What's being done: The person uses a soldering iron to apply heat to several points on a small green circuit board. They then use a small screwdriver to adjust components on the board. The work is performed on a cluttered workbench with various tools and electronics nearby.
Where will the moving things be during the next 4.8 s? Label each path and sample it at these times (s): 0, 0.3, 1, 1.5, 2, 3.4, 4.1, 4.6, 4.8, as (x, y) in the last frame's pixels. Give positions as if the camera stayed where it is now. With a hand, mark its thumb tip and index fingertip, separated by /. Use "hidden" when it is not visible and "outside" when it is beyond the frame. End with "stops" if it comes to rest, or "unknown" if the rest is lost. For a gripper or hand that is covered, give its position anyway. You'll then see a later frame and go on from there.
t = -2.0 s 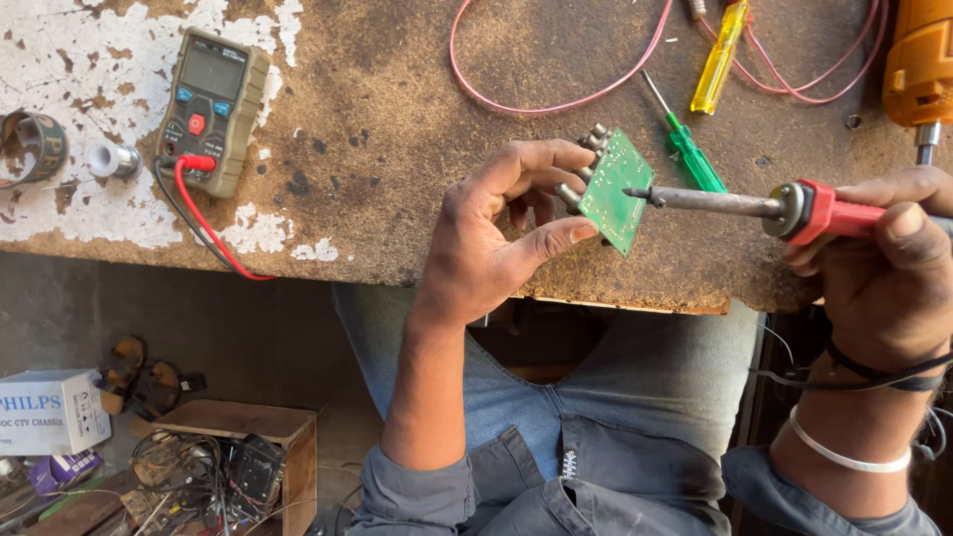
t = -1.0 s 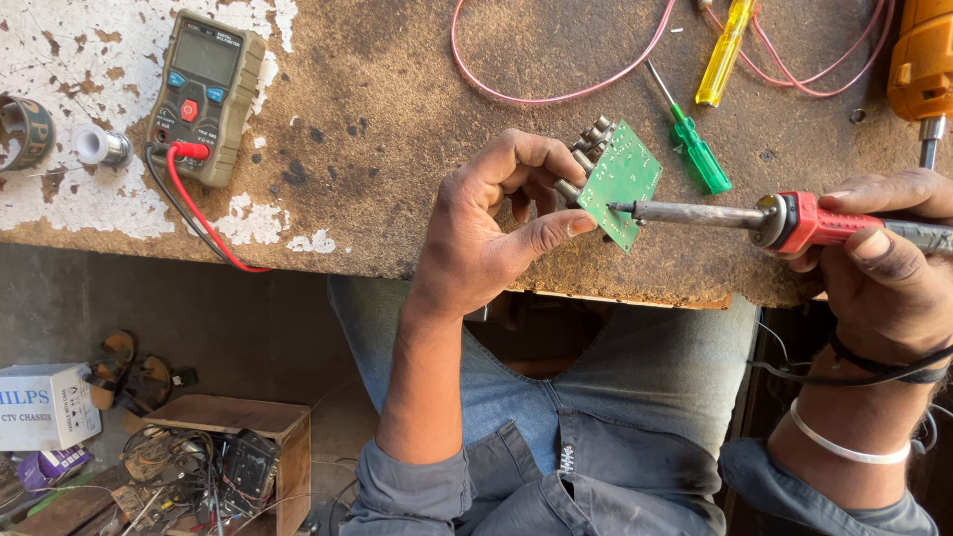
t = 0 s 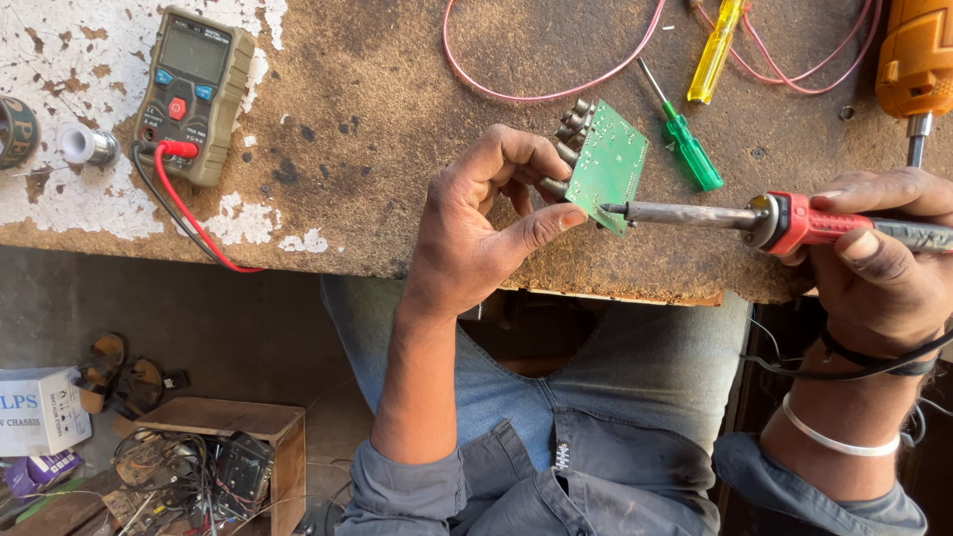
small green circuit board: (606, 167) (598, 172) (592, 168) (588, 144) stops
red-handled soldering iron: (795, 225) (791, 224) (781, 227) (763, 225) stops
left hand: (580, 218)/(557, 176) (579, 214)/(556, 172) (577, 212)/(558, 170) (569, 197)/(559, 163) stops
right hand: (852, 241)/(830, 219) (845, 249)/(828, 223) (823, 263)/(834, 239) (798, 266)/(811, 241) (791, 264)/(807, 238) (808, 260)/(815, 228) (800, 259)/(810, 225) (791, 263)/(803, 232) (791, 263)/(805, 232)

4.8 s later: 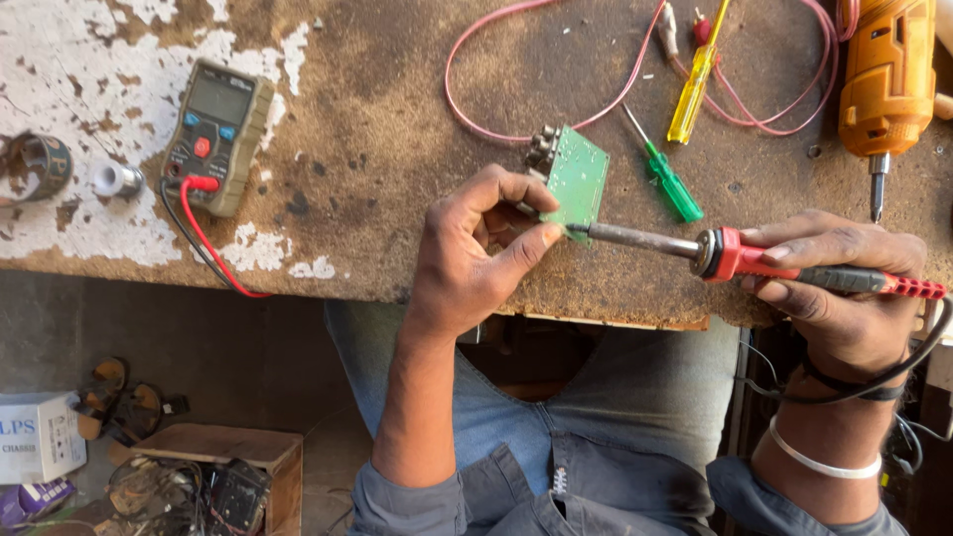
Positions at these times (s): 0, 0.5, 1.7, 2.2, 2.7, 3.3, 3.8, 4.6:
left hand: (555, 230)/(547, 210) (560, 232)/(551, 206) (559, 236)/(553, 200) (569, 239)/(558, 199) (567, 243)/(562, 200) (562, 234)/(559, 194) stops
right hand: (761, 294)/(773, 266) (777, 292)/(789, 258) (775, 275)/(778, 247) (776, 274)/(779, 245) (779, 276)/(782, 249) (776, 273)/(781, 244) (768, 270)/(771, 247) (774, 281)/(772, 249)

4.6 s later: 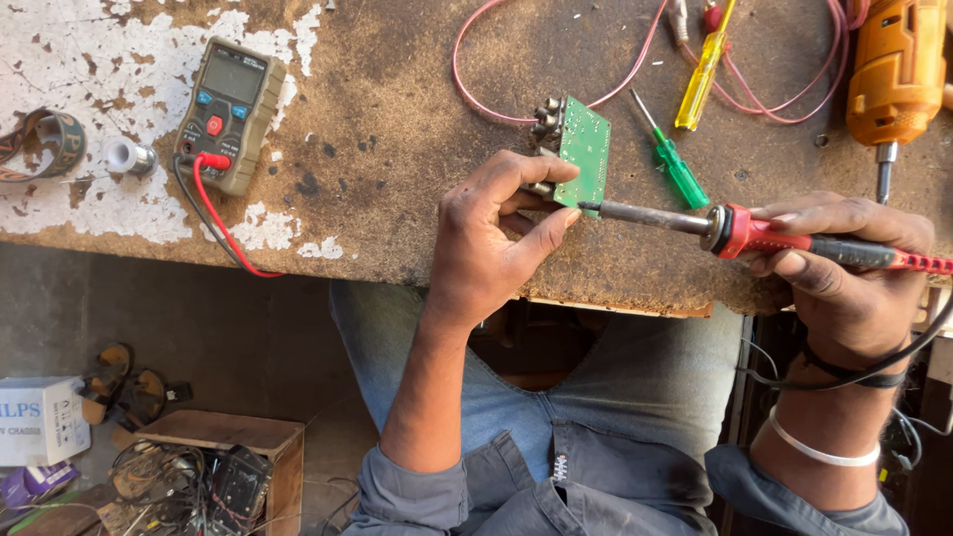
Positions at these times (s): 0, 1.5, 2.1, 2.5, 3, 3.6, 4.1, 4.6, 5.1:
small green circuit board: (581, 156) (586, 164) (577, 167) (578, 172) (576, 164) (584, 150) (586, 160) (534, 152) (527, 167)
red-handled soldering iron: (742, 234) (751, 234) (749, 236) (752, 236) (765, 196) (740, 155) (743, 164) (746, 161) (753, 168)
left hand: (574, 213)/(571, 172) (572, 224)/(573, 165) (567, 224)/(572, 167) (562, 233)/(565, 169) (577, 226)/(551, 128) (587, 217)/(531, 115) (588, 221)/(534, 122) (557, 200)/(489, 110) (555, 235)/(494, 101)
right hand: (780, 262)/(778, 232) (794, 268)/(791, 237) (791, 272)/(789, 240) (795, 269)/(792, 238) (822, 222)/(810, 195) (790, 175)/(780, 162) (797, 182)/(778, 174) (801, 179)/(784, 170) (810, 190)/(792, 185)

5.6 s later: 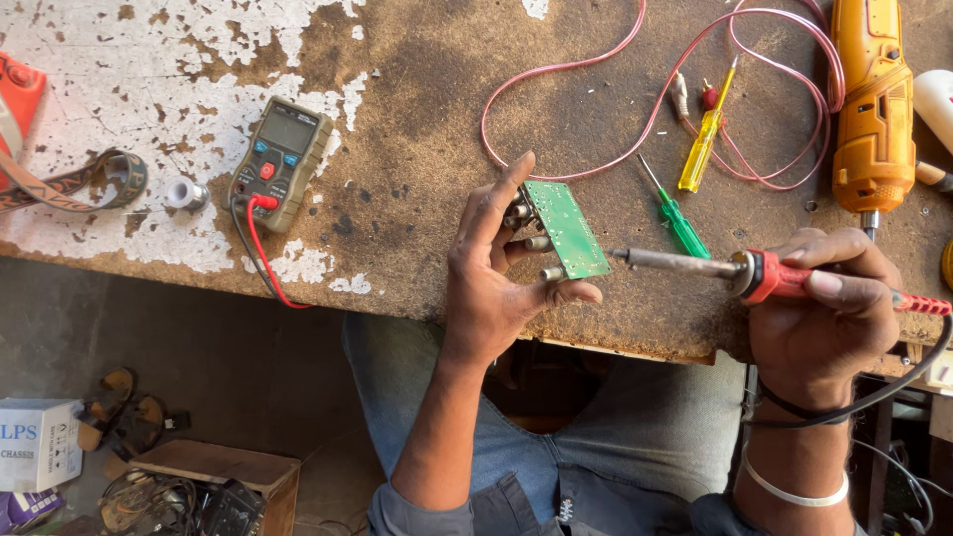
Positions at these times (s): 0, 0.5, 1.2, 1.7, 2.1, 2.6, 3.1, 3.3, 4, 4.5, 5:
small green circuit board: (563, 229) (568, 225) (569, 228) (577, 232) (579, 225) (574, 218) (573, 219) (573, 219) (572, 219) (569, 215) (571, 200)
red-handled soldering iron: (768, 278) (765, 285) (764, 286) (770, 282) (760, 274) (757, 265) (758, 268) (758, 269) (755, 270) (753, 271) (743, 269)
left hand: (594, 295)/(533, 160) (609, 287)/(541, 168) (609, 291)/(549, 161) (616, 291)/(572, 162) (601, 252)/(568, 151) (593, 244)/(578, 159) (590, 244)/(575, 161) (592, 244)/(573, 161) (594, 243)/(574, 160) (583, 240)/(565, 157) (578, 249)/(546, 156)
right hand: (824, 290)/(798, 280) (836, 294)/(803, 297) (833, 297)/(801, 293) (839, 287)/(809, 300) (826, 282)/(791, 279) (825, 265)/(789, 275) (826, 271)/(793, 279) (826, 271)/(794, 278) (822, 273)/(794, 276) (821, 280)/(792, 277) (805, 280)/(776, 271)

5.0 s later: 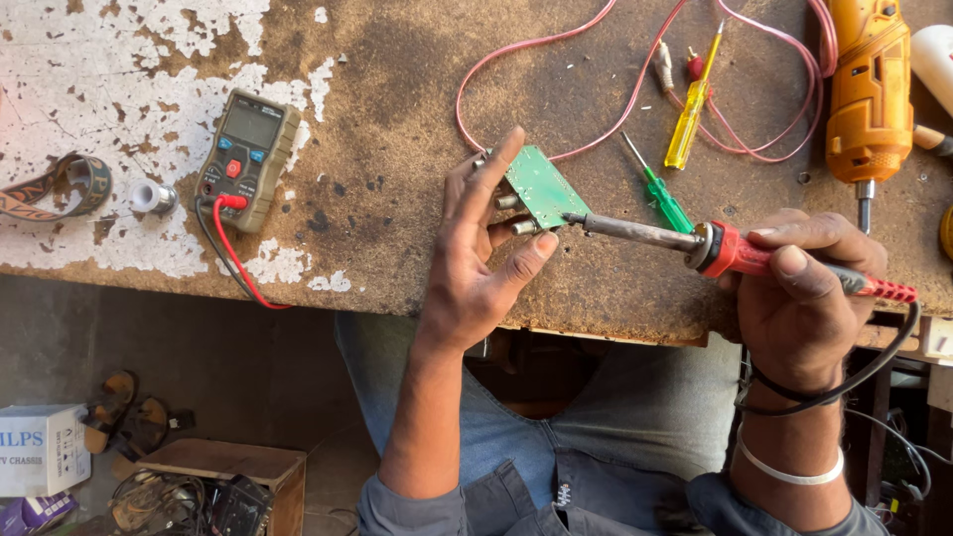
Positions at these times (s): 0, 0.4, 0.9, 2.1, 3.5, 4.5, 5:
small green circuit board: (543, 189) (520, 185) (507, 197) (534, 214) (543, 215) (543, 208) (545, 206)
red-handled soldering iron: (727, 252) (719, 245) (726, 234) (711, 229) (691, 237) (693, 228) (693, 225)
left hand: (553, 240)/(515, 143) (539, 251)/(468, 148) (518, 266)/(434, 135) (525, 288)/(505, 156) (548, 280)/(510, 149) (553, 270)/(512, 154) (553, 267)/(513, 153)
right hand: (791, 262)/(761, 252) (786, 258)/(757, 248) (788, 248)/(761, 241) (775, 237)/(753, 227) (743, 260)/(730, 235) (750, 253)/(736, 228) (749, 253)/(735, 229)

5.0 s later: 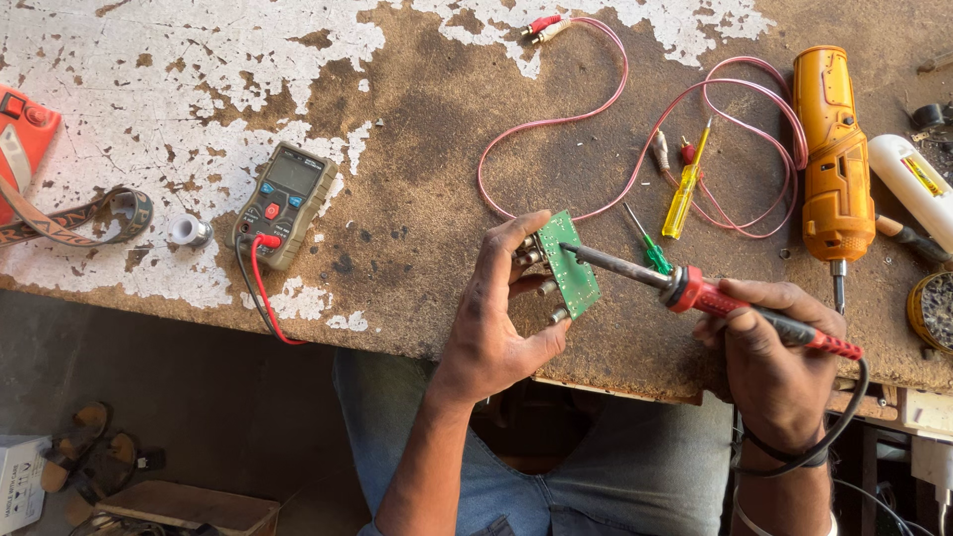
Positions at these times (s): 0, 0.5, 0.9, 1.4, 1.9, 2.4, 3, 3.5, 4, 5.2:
small green circuit board: (564, 265) (549, 259) (546, 281) (550, 316) (564, 310) (579, 314) (562, 277) (575, 262) (579, 268) (577, 271)
red-handled soldering iron: (691, 290) (708, 271) (709, 289) (683, 310) (693, 292) (716, 300) (718, 298) (709, 308) (690, 316) (687, 319)
left hand: (568, 320)/(540, 218) (563, 309)/(523, 219) (565, 311)/(522, 223) (566, 332)/(529, 263) (575, 319)/(538, 241) (573, 298)/(539, 247) (548, 292)/(523, 250) (558, 287)/(544, 245) stops
right hand: (740, 318)/(727, 296) (753, 302)/(748, 278) (750, 322)/(744, 298) (722, 337)/(713, 313) (731, 318)/(723, 296) (758, 324)/(754, 303) (762, 322)/(754, 309) (753, 330)/(746, 315) (723, 351)/(727, 324) (723, 350)/(723, 330)

